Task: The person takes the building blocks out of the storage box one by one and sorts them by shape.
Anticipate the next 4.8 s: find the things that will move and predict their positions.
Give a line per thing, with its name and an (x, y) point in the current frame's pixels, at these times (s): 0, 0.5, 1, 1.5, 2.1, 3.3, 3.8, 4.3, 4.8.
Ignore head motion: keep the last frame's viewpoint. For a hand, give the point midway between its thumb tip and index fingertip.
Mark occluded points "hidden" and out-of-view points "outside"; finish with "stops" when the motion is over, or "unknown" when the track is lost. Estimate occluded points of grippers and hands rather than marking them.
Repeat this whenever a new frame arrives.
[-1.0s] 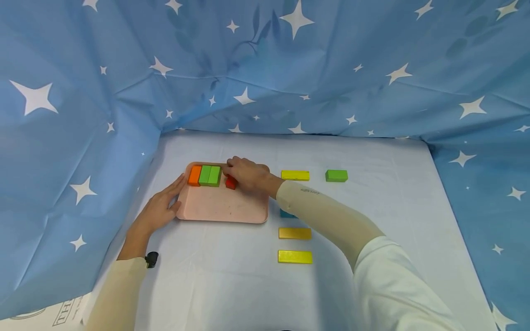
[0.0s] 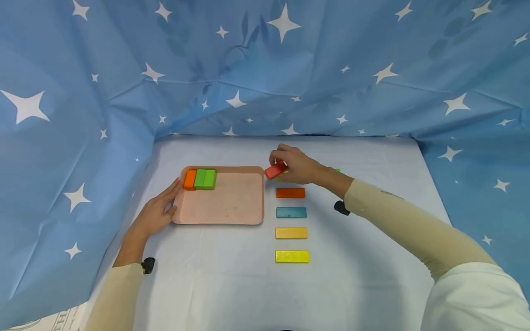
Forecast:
red rectangular block: (276, 170) (329, 182) (334, 190) stops
green rectangular block: (210, 178) (210, 178) (210, 178) (210, 178) (210, 178) (210, 181) (216, 184) (241, 172) (303, 173)
right hand: (278, 173) (331, 183) (337, 191) (327, 188) (267, 177) (214, 181) (219, 181) (243, 175) (304, 175)

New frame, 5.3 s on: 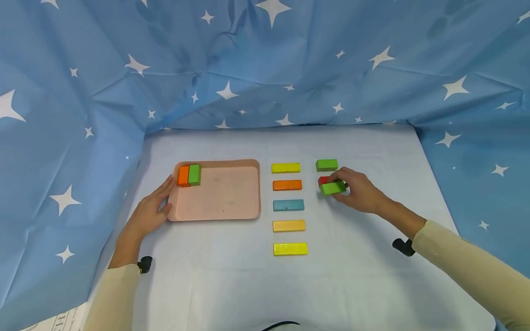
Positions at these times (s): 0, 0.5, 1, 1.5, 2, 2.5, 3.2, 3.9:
green rectangular block: (334, 188) (335, 202) stops
green rectangular block: (195, 174) (195, 174) (195, 174) (195, 174) (195, 174) (193, 177) (200, 183) (227, 178)
right hand: (335, 191) (338, 204) (336, 204) (290, 184) (227, 178) (197, 175) (203, 182) (229, 180)

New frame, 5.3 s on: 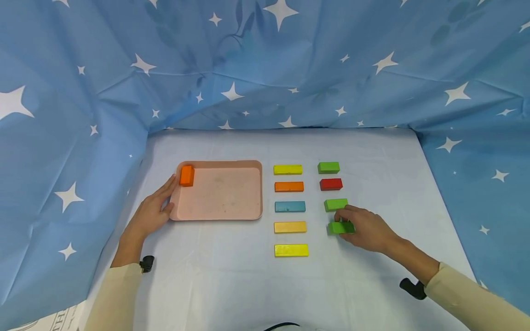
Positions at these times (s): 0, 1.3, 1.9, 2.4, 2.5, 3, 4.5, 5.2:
orange rectangular block: (187, 176) (187, 176) (187, 176) (184, 175) (185, 175) (185, 179) (243, 178) hidden
right hand: (343, 231) (313, 214) (226, 181) (192, 175) (190, 176) (191, 178) (246, 180) unknown

